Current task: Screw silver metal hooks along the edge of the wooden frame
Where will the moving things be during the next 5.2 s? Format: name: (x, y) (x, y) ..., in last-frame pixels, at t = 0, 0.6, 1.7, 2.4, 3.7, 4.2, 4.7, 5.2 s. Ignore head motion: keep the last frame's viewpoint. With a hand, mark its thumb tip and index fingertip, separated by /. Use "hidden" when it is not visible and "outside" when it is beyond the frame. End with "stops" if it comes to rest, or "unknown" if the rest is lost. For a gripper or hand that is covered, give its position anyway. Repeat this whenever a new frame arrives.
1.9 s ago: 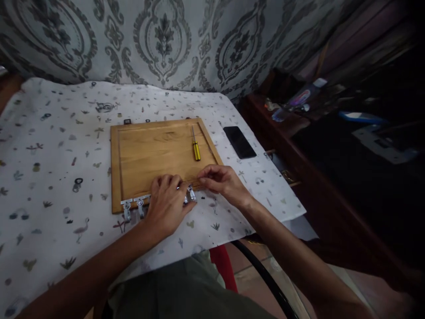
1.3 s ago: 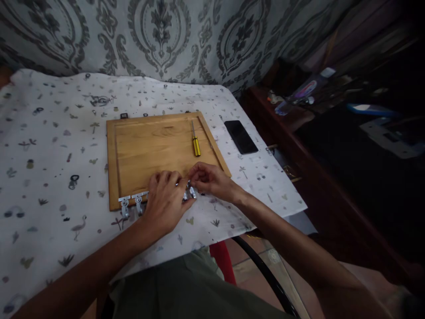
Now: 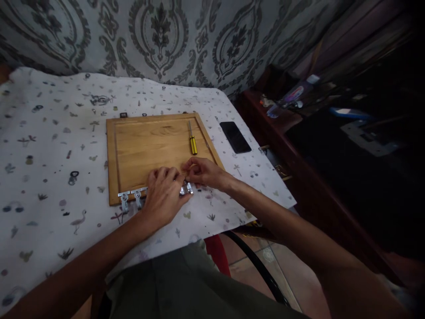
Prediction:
yellow and black screwdriver: (193, 144) (193, 144) (223, 164) (214, 166) (206, 159) (205, 158) (204, 159) (203, 155)
right hand: (184, 181)/(186, 171) (210, 159)/(207, 156) (226, 162)/(226, 161) (214, 168)/(218, 163) (204, 160)/(201, 155) (204, 158)/(203, 150) (199, 165)/(201, 152) (197, 159)/(205, 153)

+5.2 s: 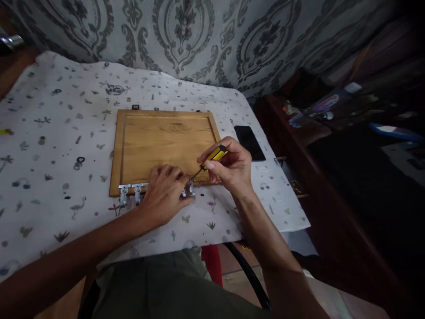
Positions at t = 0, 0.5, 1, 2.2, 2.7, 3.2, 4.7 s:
yellow and black screwdriver: (211, 158) (214, 162) (213, 161) (178, 153) stops
right hand: (203, 162)/(213, 155) (208, 165)/(216, 160) (212, 165)/(210, 158) (131, 118)/(134, 118) (105, 100)/(110, 96) (99, 96)/(105, 93) (193, 184)/(189, 184)

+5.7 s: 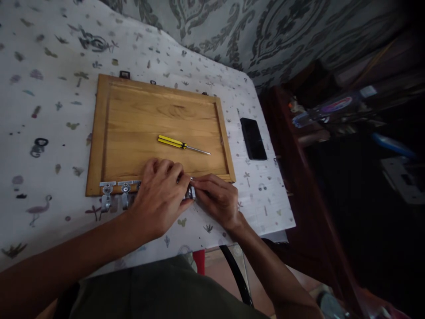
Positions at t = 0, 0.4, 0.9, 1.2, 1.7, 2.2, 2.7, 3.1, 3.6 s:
yellow and black screwdriver: (176, 144) (176, 144) (176, 144) (176, 144) (176, 144) (193, 138) (216, 131) (267, 182) (239, 174)
right hand: (195, 187)/(188, 186) (194, 187)/(188, 187) (194, 187)/(191, 178) (194, 188)/(192, 177) (214, 173)/(211, 168) unknown

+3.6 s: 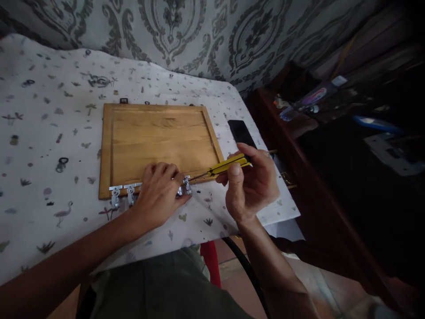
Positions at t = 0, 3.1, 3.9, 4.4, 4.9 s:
yellow and black screwdriver: (224, 167) (179, 180) (175, 176) (184, 172) (203, 171)
right hand: (231, 165)/(237, 145) (193, 189)/(193, 167) (201, 182)/(197, 157) (201, 174)/(203, 152) (207, 172)/(208, 152)

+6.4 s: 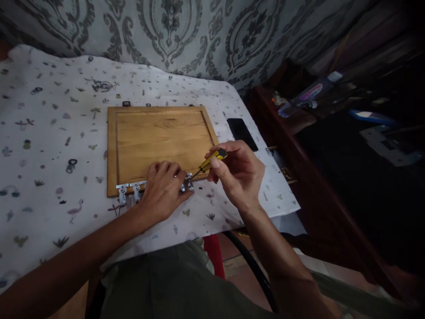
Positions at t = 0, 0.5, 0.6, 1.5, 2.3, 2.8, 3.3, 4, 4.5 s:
yellow and black screwdriver: (209, 162) (213, 162) (220, 162) (212, 165) (209, 164) (208, 165) (214, 165) (211, 164) (208, 162)
right hand: (209, 159)/(211, 153) (217, 157)/(221, 153) (224, 157)/(227, 152) (210, 163)/(220, 155) (210, 164)/(212, 157) (208, 164)/(210, 161) (214, 158)/(221, 157) (208, 159)/(216, 159) (205, 159)/(217, 157)

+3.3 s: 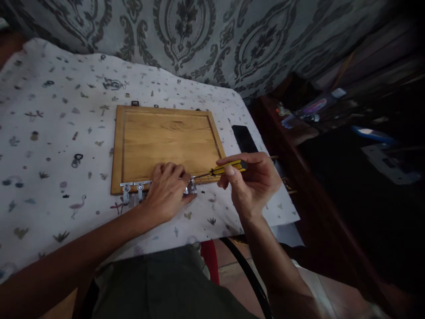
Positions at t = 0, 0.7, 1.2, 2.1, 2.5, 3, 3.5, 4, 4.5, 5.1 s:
right hand: (224, 163)/(230, 163) (217, 163)/(224, 163) (214, 163)/(226, 162) (214, 162)/(221, 161) (229, 163)/(234, 162) (220, 164)/(226, 162) (218, 167)/(222, 160) (220, 166)/(219, 154) (221, 168)/(216, 155) (226, 163)/(228, 164)

